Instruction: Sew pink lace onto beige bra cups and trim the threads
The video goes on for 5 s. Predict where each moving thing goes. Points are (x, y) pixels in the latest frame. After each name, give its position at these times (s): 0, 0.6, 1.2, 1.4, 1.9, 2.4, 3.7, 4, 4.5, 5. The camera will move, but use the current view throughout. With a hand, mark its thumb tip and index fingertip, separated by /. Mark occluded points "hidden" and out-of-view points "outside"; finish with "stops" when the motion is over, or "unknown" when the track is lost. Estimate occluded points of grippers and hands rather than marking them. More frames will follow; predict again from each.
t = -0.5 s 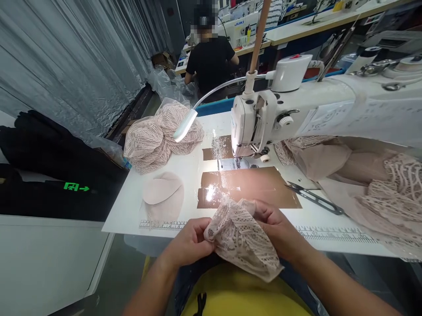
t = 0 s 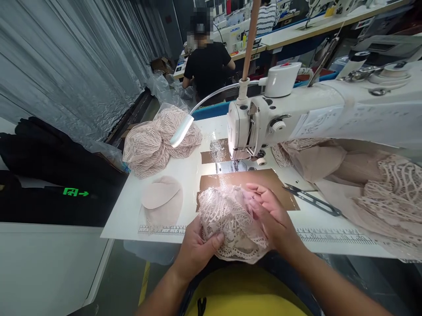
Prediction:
pink lace bra cup: (231, 223) (237, 221) (237, 206) (232, 227) (226, 236) (230, 233) (188, 180) (216, 176) (220, 183) (218, 175)
single pale oval fabric pad: (160, 194) (160, 194) (160, 194) (160, 194) (160, 194) (160, 194) hidden (206, 182) (209, 184) (207, 176)
left hand: (224, 234)/(223, 212) (200, 211)/(214, 205) (214, 232)/(214, 213) (210, 234)/(195, 196) (233, 242)/(230, 234) (228, 216)/(230, 219) (180, 165)/(180, 170) (229, 178)/(230, 184) (242, 181)/(245, 185) (234, 173)/(239, 171)
right hand: (250, 201)/(246, 189) (250, 202)/(244, 211) (256, 201)/(252, 204) (239, 227)/(242, 232) (231, 221)/(234, 231) (232, 211)/(241, 222) (270, 181)/(264, 185) (257, 177)/(250, 180) (253, 185)/(244, 186) (253, 178)/(238, 171)

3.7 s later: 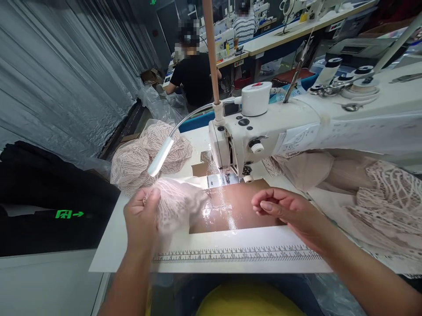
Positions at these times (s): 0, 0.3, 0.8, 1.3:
pink lace bra cup: (174, 205) (208, 193) (212, 201) (210, 191)
left hand: (165, 190)/(166, 194) (221, 194)/(222, 200) (232, 199)/(236, 201) (225, 189)/(231, 185)
right hand: (258, 202)/(254, 204) (246, 194)/(240, 197) (245, 200)/(237, 200) (245, 192)/(230, 185)

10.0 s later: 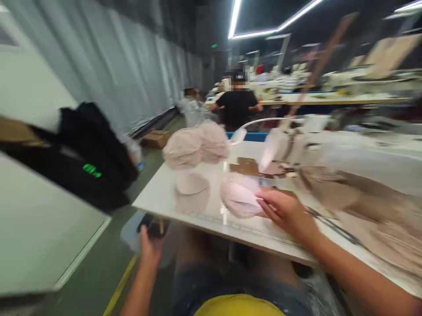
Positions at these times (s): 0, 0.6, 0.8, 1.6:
pink lace bra cup: (241, 195) (230, 197) stops
single pale oval fabric pad: (241, 195) (232, 195) stops
right hand: (257, 203)/(251, 201) (161, 238)/(158, 242) (161, 242)/(158, 244) (154, 242)/(154, 246)

